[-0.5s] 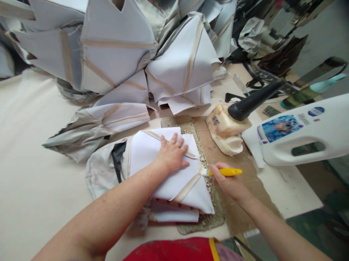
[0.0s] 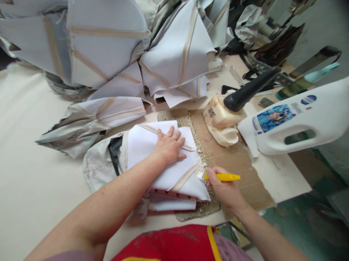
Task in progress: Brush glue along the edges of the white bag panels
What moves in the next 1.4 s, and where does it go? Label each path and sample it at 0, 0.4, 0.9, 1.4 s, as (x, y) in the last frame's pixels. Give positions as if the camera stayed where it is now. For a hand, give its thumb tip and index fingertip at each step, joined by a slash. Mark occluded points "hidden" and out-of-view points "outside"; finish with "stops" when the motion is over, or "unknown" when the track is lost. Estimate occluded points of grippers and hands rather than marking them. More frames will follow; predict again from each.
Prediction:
yellow-handled glue brush: (220, 177) (223, 190) (234, 204) (228, 226)
left hand: (186, 156)/(185, 140) (193, 197)/(195, 185) (187, 202)/(191, 195) (185, 202)/(191, 195)
right hand: (208, 169)/(211, 182) (210, 183)/(213, 195) (219, 197)/(219, 208) (218, 216)/(218, 227)

